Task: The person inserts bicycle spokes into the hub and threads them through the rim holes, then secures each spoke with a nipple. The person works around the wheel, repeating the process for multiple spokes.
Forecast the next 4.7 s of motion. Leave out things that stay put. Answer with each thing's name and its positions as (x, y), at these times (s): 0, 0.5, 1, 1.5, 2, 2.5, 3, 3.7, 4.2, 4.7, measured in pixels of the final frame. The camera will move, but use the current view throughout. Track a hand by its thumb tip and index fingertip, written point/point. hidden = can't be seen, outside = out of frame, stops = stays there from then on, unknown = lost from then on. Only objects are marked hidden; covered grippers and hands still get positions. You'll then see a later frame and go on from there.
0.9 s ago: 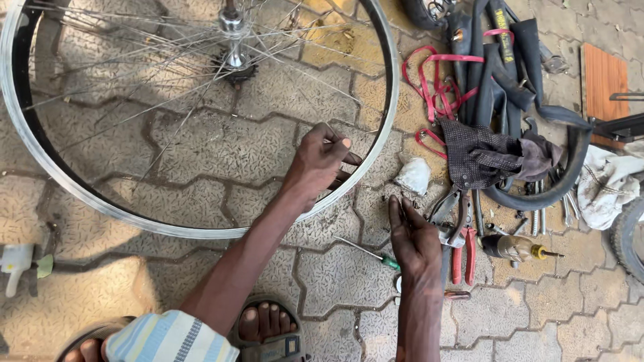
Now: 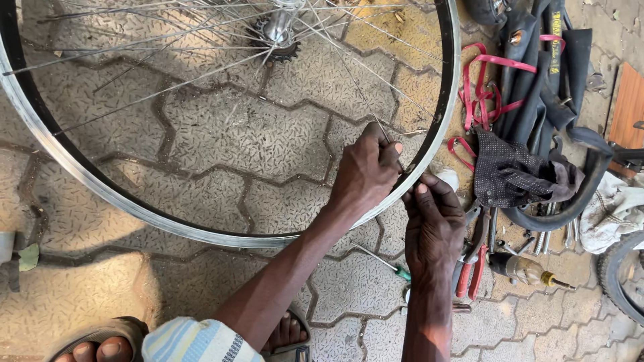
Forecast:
silver bicycle wheel with hub and spokes: (236, 42) (235, 42) (234, 40) (236, 34) (240, 30) (244, 16) (245, 19) (249, 35) (252, 43) (262, 49)
left hand: (388, 146)/(381, 146) (396, 146)/(386, 148) (392, 145)/(383, 148) (393, 143)/(380, 140) (398, 161)/(412, 139) (395, 164)/(408, 130) (393, 165)/(411, 126) (402, 164)/(421, 123) (416, 172)/(420, 123) (395, 165)/(415, 121)
right hand: (422, 189)/(427, 178) (411, 184)/(422, 181) (406, 185)/(420, 182) (410, 176)/(414, 169) (406, 177)/(408, 172) (398, 180)/(406, 173) (395, 181)/(399, 175) (401, 182)/(407, 176) (406, 178)/(409, 171) (405, 177)/(410, 167)

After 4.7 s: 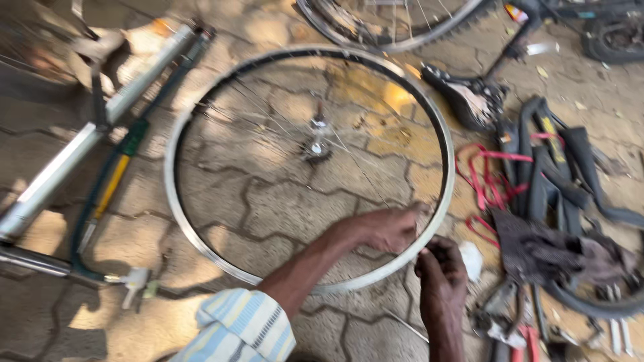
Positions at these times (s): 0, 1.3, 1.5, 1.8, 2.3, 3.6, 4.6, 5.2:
silver bicycle wheel with hub and spokes: (310, 161) (315, 153) (317, 152) (316, 154) (315, 152) (295, 162) stops
thin steel spoke: hidden hidden hidden (293, 201) (324, 195) (366, 197) stops
left hand: (413, 238)/(426, 204) (292, 153)/(290, 168) (304, 165)/(309, 169) (304, 165)/(309, 167) (327, 195)/(335, 184) (404, 224)/(403, 238) (405, 225)/(401, 235) (400, 227)/(385, 224)
right hand: (423, 248)/(427, 240) (447, 206)/(436, 200) (455, 194)/(444, 190) (452, 201)/(441, 195) (452, 203)/(440, 198) (448, 275)/(450, 266) (426, 268)/(436, 266) (422, 260)/(429, 252)

